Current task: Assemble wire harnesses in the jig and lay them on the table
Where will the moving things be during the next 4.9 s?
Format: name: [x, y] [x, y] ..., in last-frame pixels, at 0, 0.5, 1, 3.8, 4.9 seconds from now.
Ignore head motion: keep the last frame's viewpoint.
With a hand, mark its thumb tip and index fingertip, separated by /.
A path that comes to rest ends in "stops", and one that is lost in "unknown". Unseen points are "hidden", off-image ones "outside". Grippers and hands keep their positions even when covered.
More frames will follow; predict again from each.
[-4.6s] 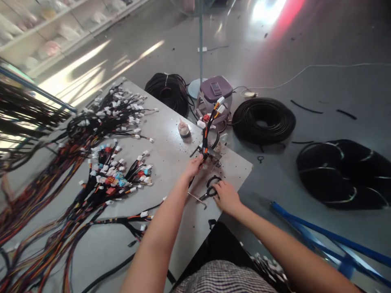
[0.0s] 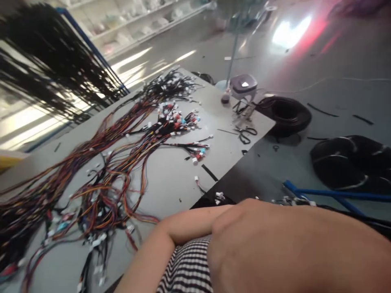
wire harness with white connectors: [178, 146] [178, 146] [178, 146] [251, 144] [237, 115]

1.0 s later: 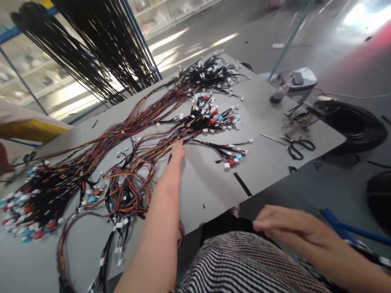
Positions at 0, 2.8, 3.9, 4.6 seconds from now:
thin metal hex key: [272, 139] [272, 139] hidden [331, 127]
wire harness with white connectors: [206, 144] [304, 161] [282, 120] [280, 121]
left hand: [183, 148]/[181, 141] [261, 159]/[260, 163] [294, 114]/[294, 114] [292, 114]/[293, 115]
right hand: [273, 234]/[260, 237] [354, 143]/[348, 148] [270, 136]/[265, 138] [331, 136]/[317, 142]

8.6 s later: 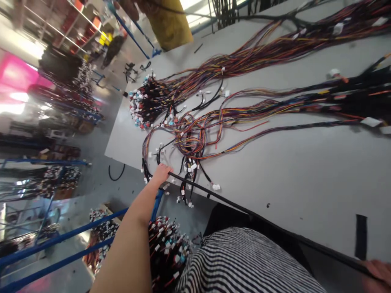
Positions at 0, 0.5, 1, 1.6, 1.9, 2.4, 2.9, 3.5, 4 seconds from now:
wire harness with white connectors: [250, 213] [317, 212] outside hidden hidden hidden hidden outside hidden

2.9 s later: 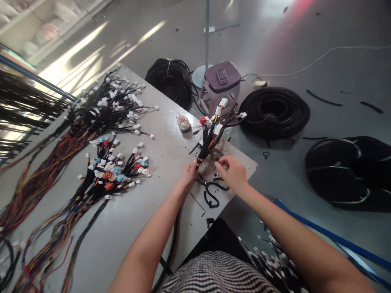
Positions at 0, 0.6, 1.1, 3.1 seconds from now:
black-handled scissors: [211, 190] [218, 198] [212, 178] [216, 191]
right hand: [213, 164]/[217, 162] [220, 205]/[225, 201] [202, 174]/[209, 184] unknown

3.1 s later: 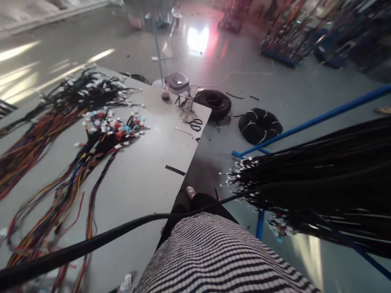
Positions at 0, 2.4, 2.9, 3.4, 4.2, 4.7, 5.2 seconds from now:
thin metal hex key: [184, 131] [184, 131] [184, 131] [184, 131] [184, 130] [193, 115] hidden
wire harness with white connectors: [98, 183] hidden [193, 133] [181, 110] stops

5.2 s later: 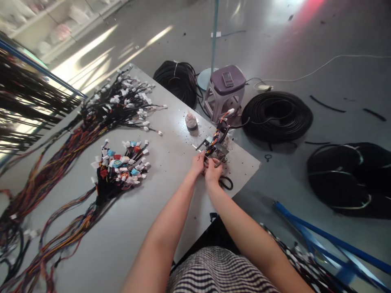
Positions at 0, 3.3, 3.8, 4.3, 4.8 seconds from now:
thin metal hex key: hidden [208, 158] [203, 190] [186, 164] [186, 164]
wire harness with white connectors: [212, 146] [160, 220] [212, 145] [219, 142] [211, 149]
left hand: [205, 148]/[206, 160] [89, 275]/[94, 269] [210, 140]/[213, 155] [214, 145]/[212, 156] [208, 152]/[208, 162]

